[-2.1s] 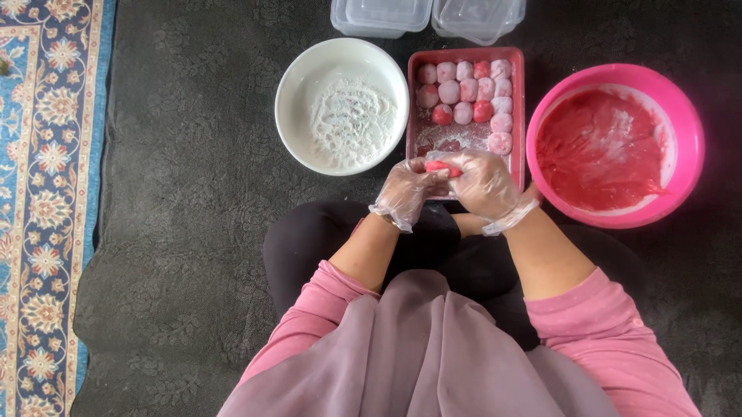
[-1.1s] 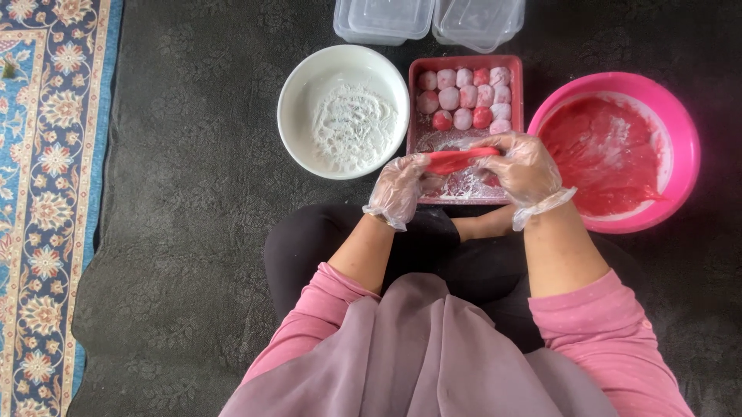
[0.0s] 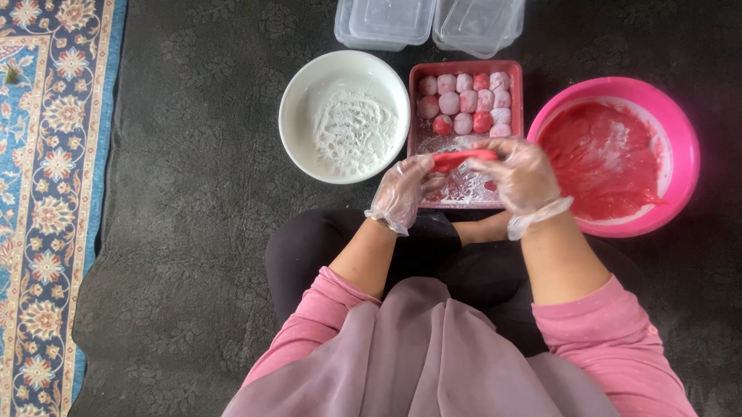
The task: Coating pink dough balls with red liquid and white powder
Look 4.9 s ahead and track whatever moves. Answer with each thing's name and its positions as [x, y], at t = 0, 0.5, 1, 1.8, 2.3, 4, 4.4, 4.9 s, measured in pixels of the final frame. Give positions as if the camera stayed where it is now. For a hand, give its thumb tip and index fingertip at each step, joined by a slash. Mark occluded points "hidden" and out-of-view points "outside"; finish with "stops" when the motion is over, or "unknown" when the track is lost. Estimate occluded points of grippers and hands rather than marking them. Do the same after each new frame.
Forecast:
piece of reddish-pink dough: [461, 158] [434, 168] [440, 178] [457, 167] [438, 166] [434, 171] [437, 179] [453, 170]
left hand: [434, 158]/[439, 157] [448, 177]/[440, 161] [447, 180]/[447, 175] [442, 168]/[440, 161] [447, 168]/[438, 153] [431, 169]/[435, 158] [449, 183]/[446, 178] [449, 173]/[446, 165]
right hand: [472, 164]/[474, 144] [427, 198]/[433, 155] [435, 180]/[429, 166] [469, 164]/[469, 154] [444, 194]/[439, 144] [444, 194]/[435, 148] [432, 189]/[423, 164] [465, 169]/[460, 158]

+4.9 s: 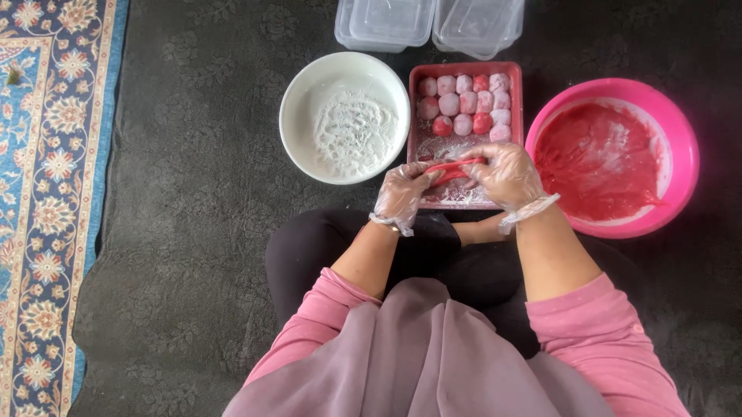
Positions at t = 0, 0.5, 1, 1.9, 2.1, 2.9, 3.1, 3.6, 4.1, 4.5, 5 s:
piece of reddish-pink dough: [453, 169] [448, 170] [447, 170] [446, 176] [450, 178] [455, 162] [462, 159] [430, 165] [446, 177] [448, 169] [454, 161]
left hand: [449, 172]/[447, 165] [451, 171]/[446, 168] [447, 168]/[441, 168] [447, 167]/[445, 165] [449, 171]/[447, 172] [432, 162]/[427, 156] [444, 168]/[438, 159] [442, 165]/[435, 156] [448, 178]/[443, 175] [451, 175]/[444, 172] [432, 159]/[427, 156]
right hand: [466, 168]/[460, 158] [462, 160]/[454, 154] [444, 163]/[441, 150] [432, 187]/[424, 154] [442, 183]/[432, 173] [476, 162]/[469, 144] [477, 156]/[473, 141] [446, 184]/[437, 166] [436, 186]/[427, 167] [458, 172]/[450, 163] [484, 162]/[470, 148]

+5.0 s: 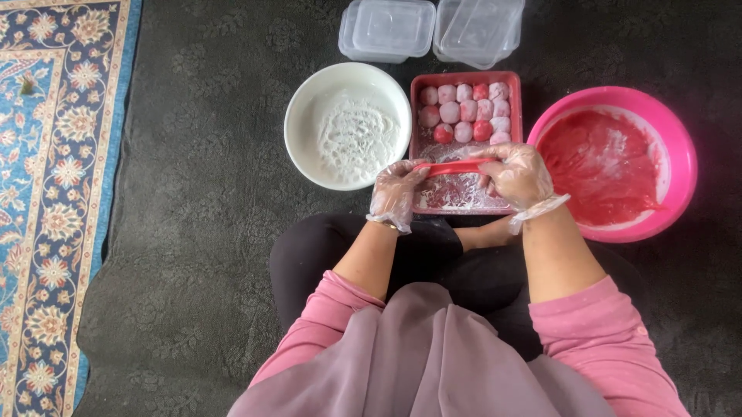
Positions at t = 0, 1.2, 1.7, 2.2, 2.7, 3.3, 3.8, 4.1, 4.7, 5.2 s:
piece of reddish-pink dough: [454, 167] [443, 174] [448, 165] [444, 179] [448, 175] [461, 164] [446, 172] [440, 165] [446, 184] [454, 175]
left hand: [433, 165]/[428, 162] [451, 181]/[441, 169] [427, 163]/[428, 158] [440, 165]/[443, 178] [441, 175]/[438, 170] [434, 169]/[434, 162] [447, 175]/[438, 172] [455, 177]/[442, 156] [455, 189]/[451, 175] [452, 184]/[445, 175]
right hand: [484, 168]/[471, 154] [456, 173]/[446, 166] [463, 174]/[460, 156] [455, 164]/[462, 172] [446, 176]/[448, 177] [472, 166]/[469, 153] [451, 167]/[457, 165] [448, 172]/[441, 156] [428, 190]/[430, 167] [462, 175]/[461, 172]

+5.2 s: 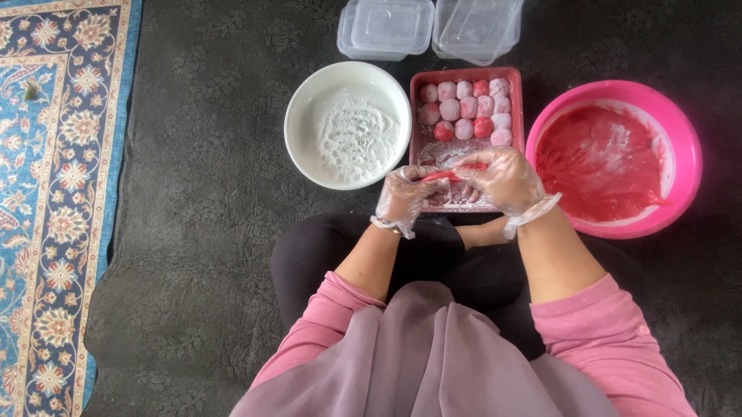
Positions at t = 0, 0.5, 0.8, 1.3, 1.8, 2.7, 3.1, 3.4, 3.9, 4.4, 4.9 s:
piece of reddish-pink dough: [453, 173] [460, 167] [458, 168] [433, 170] [444, 180] [453, 169] [459, 164] [450, 167] [439, 174] [439, 182] [452, 172]
left hand: [451, 181]/[445, 173] [434, 164]/[435, 162] [444, 174]/[437, 168] [442, 167]/[428, 148] [445, 189]/[434, 149] [443, 175]/[437, 167] [442, 172]/[435, 164] [438, 167]/[440, 161] [447, 175]/[443, 163] [449, 185]/[448, 178] [439, 175]/[437, 171]
right hand: [462, 173]/[460, 169] [476, 165]/[474, 151] [479, 161]/[476, 151] [439, 203]/[431, 150] [432, 192]/[436, 167] [467, 163]/[465, 158] [476, 149]/[478, 142] [465, 156]/[455, 145] [454, 170]/[452, 144] [434, 189]/[428, 169] [466, 174]/[462, 165]

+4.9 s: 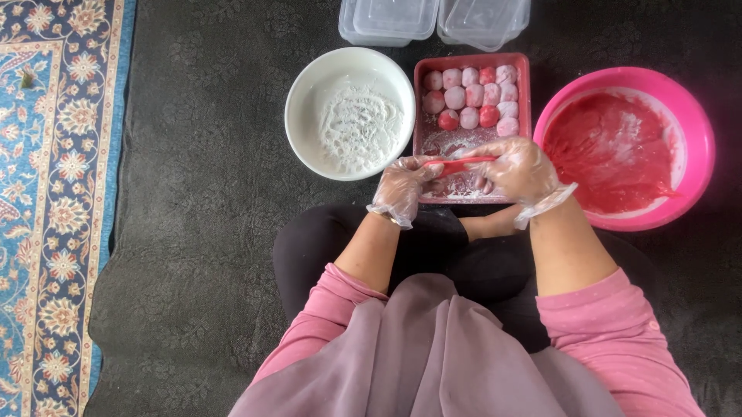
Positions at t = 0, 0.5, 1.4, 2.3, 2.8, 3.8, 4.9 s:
piece of reddish-pink dough: [458, 163] [464, 158] [445, 161] [443, 170] [457, 163] [466, 156] [454, 167]
right hand: [472, 166]/[468, 156] [480, 160]/[474, 146] [451, 176]/[445, 136] [451, 177]/[438, 160] [477, 166]/[470, 154] [477, 151]/[472, 137] [451, 175]/[441, 159]

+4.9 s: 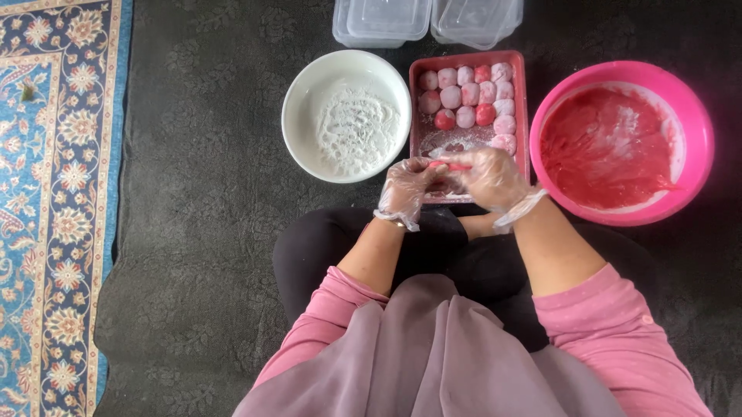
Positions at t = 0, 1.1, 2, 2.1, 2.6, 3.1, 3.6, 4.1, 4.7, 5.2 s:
piece of reddish-pink dough: [450, 167] [464, 151] [446, 166] [451, 163] [441, 158] [455, 172] [459, 169] [461, 160] [457, 164] [438, 157]
left hand: [454, 167]/[447, 164] [431, 153]/[431, 153] [441, 165]/[438, 156] [441, 166]/[441, 160] [444, 160]/[440, 155] [448, 171]/[443, 165] [454, 173]/[450, 170] [438, 164]/[435, 163] [452, 164]/[453, 164] [444, 157]/[438, 153]
right hand: [447, 174]/[437, 159] [488, 151]/[484, 138] [445, 175]/[436, 153] [442, 171]/[447, 147] [446, 165]/[454, 136] [443, 185]/[436, 153] [453, 169]/[447, 161] [480, 153]/[481, 143] [457, 148]/[461, 138] [459, 147]/[452, 135]

